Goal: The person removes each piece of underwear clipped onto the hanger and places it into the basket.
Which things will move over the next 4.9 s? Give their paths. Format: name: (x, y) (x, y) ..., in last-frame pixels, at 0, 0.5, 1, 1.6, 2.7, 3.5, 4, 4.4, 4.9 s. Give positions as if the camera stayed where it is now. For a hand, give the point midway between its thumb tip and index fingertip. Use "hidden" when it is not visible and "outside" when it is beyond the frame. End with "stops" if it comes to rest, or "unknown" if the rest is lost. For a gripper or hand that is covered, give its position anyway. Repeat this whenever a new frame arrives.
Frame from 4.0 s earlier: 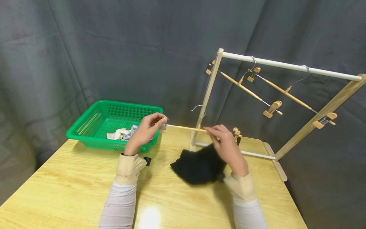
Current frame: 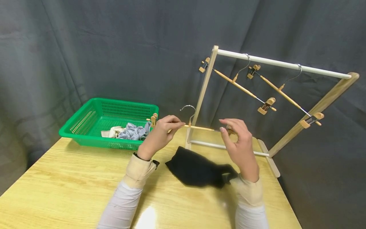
wooden clip hanger: (189, 126) (197, 131) (210, 131) (239, 134) (289, 135) (326, 102) (324, 101) (319, 101) (317, 101)
left hand: (185, 127) (193, 133) (200, 128) (196, 112) (198, 116) stops
right hand: (223, 125) (204, 136) (216, 134) (245, 137) (297, 136) (336, 100) (332, 100) (327, 103) (331, 101)

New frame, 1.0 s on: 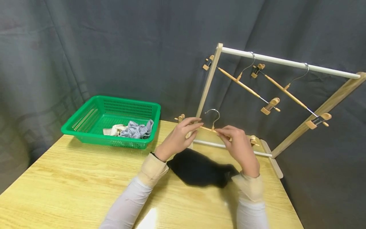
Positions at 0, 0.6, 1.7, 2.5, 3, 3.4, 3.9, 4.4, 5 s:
wooden clip hanger: (213, 130) (242, 134) (293, 135) (333, 102) (331, 102) (326, 101) (324, 101) stops
left hand: (202, 128) (199, 111) (200, 115) (200, 116) (200, 116) (200, 116) (200, 116) (194, 118) (191, 163)
right hand: (218, 134) (249, 138) (302, 137) (344, 100) (339, 101) (334, 104) (338, 101) (362, 115) (217, 169)

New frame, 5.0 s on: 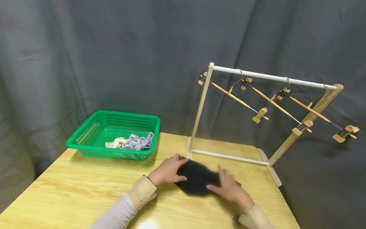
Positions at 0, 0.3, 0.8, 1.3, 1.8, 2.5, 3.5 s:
black underwear: (198, 178) (195, 178) (187, 177) (186, 173) (182, 165) (168, 134) (137, 122)
left hand: (190, 171) (189, 177) (187, 182) (189, 177) (184, 168) (168, 133) (138, 121)
right hand: (215, 176) (204, 182) (190, 181) (192, 174) (185, 164) (170, 131) (141, 119)

